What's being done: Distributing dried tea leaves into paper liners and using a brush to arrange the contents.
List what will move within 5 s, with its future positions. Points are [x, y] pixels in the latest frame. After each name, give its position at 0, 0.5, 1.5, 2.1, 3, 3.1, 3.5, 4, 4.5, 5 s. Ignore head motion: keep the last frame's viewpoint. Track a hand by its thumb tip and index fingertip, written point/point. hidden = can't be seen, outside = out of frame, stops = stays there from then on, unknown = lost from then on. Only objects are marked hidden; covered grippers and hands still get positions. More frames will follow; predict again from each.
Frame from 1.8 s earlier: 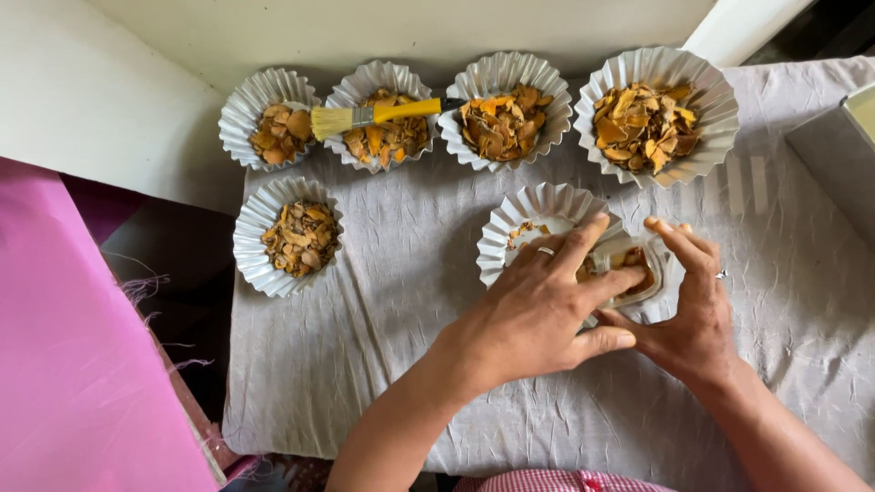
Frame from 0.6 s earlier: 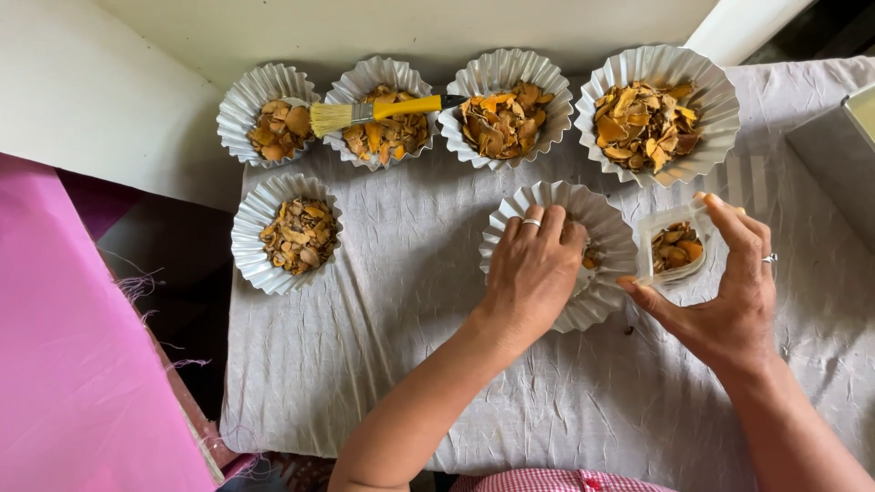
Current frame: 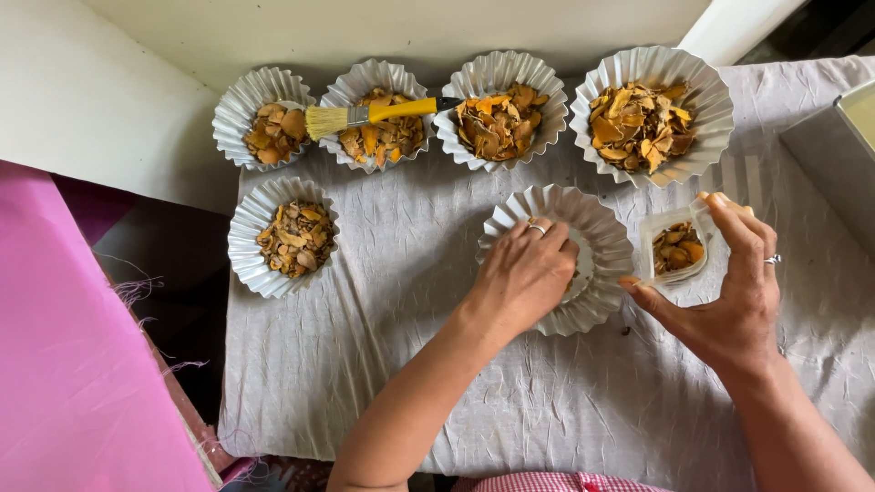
small clear plastic jar: [678, 246] [650, 264] [632, 271] [626, 270] [651, 258] [651, 257] [657, 255] [662, 255] [659, 256] [654, 260]
left hand: [555, 266]/[556, 275] [538, 283]/[535, 293] [582, 269]/[593, 248] [579, 282]/[628, 241] [523, 286]/[548, 251] [525, 297]/[549, 279] [545, 251]/[564, 237] [555, 299]/[553, 302] [543, 288]/[563, 258] [557, 296]/[564, 297]
right hand: [630, 283]/[715, 206] [619, 307]/[672, 220] [595, 300]/[652, 233] [596, 287]/[652, 229] [612, 297]/[680, 221] [609, 294]/[685, 221] [613, 292]/[690, 221] [617, 291]/[695, 221] [616, 294]/[692, 220] [613, 295]/[684, 222]

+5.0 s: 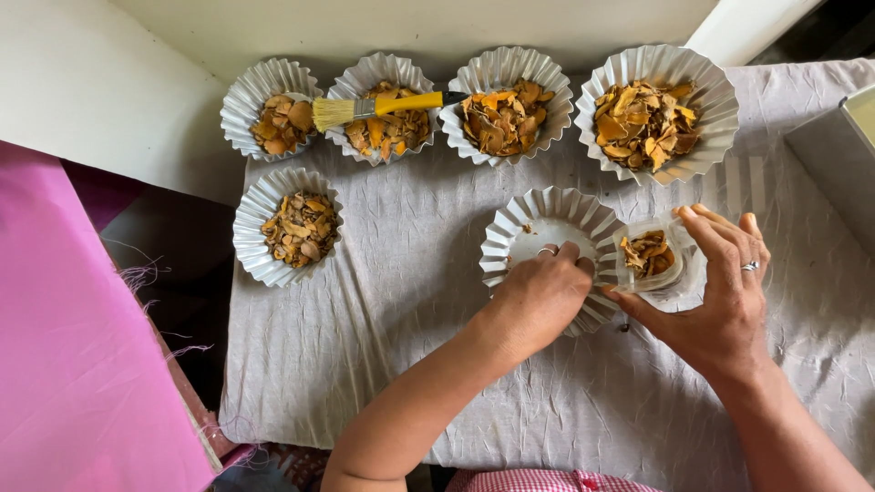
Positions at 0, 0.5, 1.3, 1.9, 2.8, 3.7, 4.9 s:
small clear plastic jar: [655, 257] [637, 265] [643, 267] [662, 253] [668, 252] [674, 254] [655, 263]
left hand: [558, 292]/[565, 293] [588, 278]/[597, 255] [587, 270]/[624, 220] [518, 259]/[551, 246] [579, 343]/[566, 313] [541, 318]/[548, 325] [506, 247]/[527, 236]
right hand: [613, 291]/[686, 219] [604, 296]/[665, 226] [608, 302]/[679, 226] [618, 289]/[700, 220] [620, 287]/[703, 217] [625, 289]/[711, 220] [613, 300]/[691, 228]

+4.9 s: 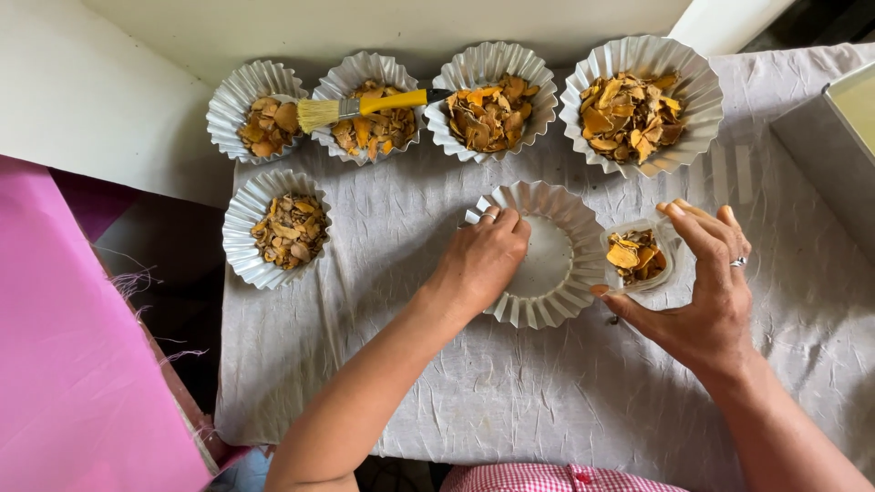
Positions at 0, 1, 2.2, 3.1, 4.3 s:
small clear plastic jar: [638, 256] [623, 263] [621, 262] [631, 264] [653, 282]
left hand: [495, 243]/[515, 231] [527, 226]/[543, 202] [512, 252]/[531, 247] [633, 327]/[607, 239] [637, 319]/[657, 270]
right hand: [599, 293]/[672, 220] [590, 304]/[652, 222] [590, 301]/[651, 222] [592, 307]/[668, 227] [689, 268]/[659, 251]

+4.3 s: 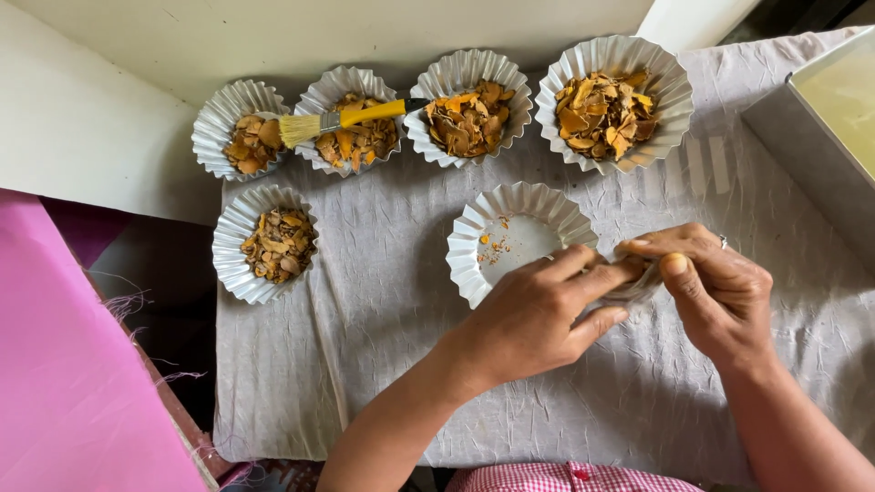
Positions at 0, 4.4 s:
left hand: [618, 315]/[633, 266] [308, 300]/[283, 267]
right hand: [665, 261]/[636, 247] [701, 336]/[715, 301]

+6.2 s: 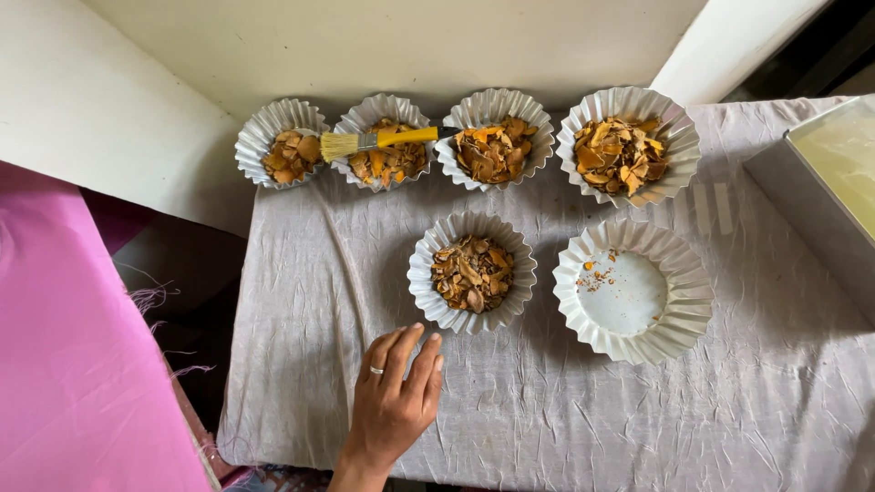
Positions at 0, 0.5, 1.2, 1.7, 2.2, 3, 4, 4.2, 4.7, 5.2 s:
large fluted metal tin: [633, 290] [633, 290] [650, 284] [657, 269] [623, 281] stops
small fluted metal tin of dried pieces: [472, 272] [472, 272] [499, 272] [475, 276] stops
yellow-handled brush: [388, 138] [388, 138] [388, 138] [387, 133] [349, 255] [373, 288] [393, 277] [392, 276] [381, 282] [399, 276]
left hand: [439, 357]/[437, 337] [428, 304]/[407, 270] [451, 280]/[435, 249] [368, 157]/[372, 127] [389, 241]/[372, 229] [416, 267]/[386, 271] [427, 258]/[415, 244] [425, 255]/[414, 245] [422, 263]/[413, 252] [431, 263]/[429, 248]

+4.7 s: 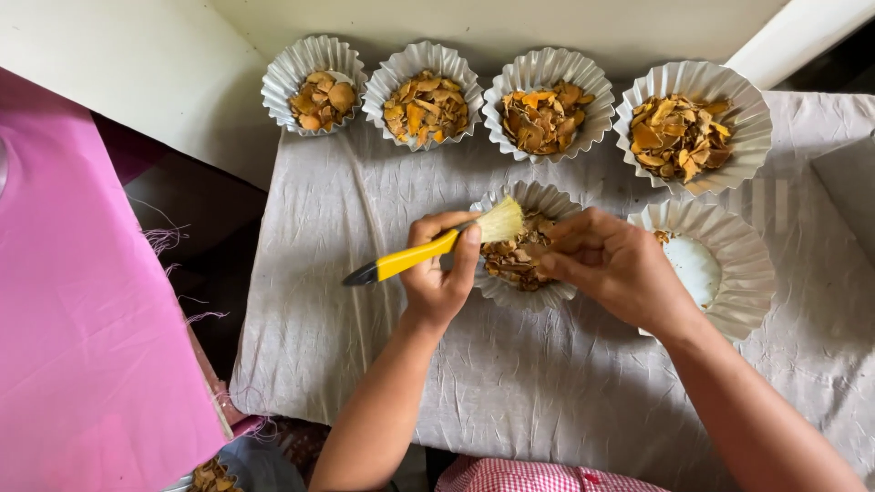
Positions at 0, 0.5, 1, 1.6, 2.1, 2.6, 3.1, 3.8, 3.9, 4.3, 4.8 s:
yellow-handled brush: [433, 247] [450, 243] [454, 240] [453, 246] [501, 283] [477, 268] [465, 279] [490, 275] stops
left hand: [478, 232]/[469, 219] [488, 233]/[484, 217] [491, 229]/[491, 217] [492, 236]/[486, 217] [531, 268]/[529, 253] [508, 252]/[504, 234] [505, 264]/[500, 245] [523, 263]/[519, 245] stops
right hand: [546, 268]/[547, 243] [660, 289]/[655, 263] [552, 265]/[558, 248] [539, 269]/[542, 260] [616, 266]/[610, 255] [568, 261]/[570, 242] [565, 248]/[558, 237] [676, 293]/[683, 264] [659, 288]/[660, 259] [548, 283]/[561, 272] [562, 281]/[560, 266]

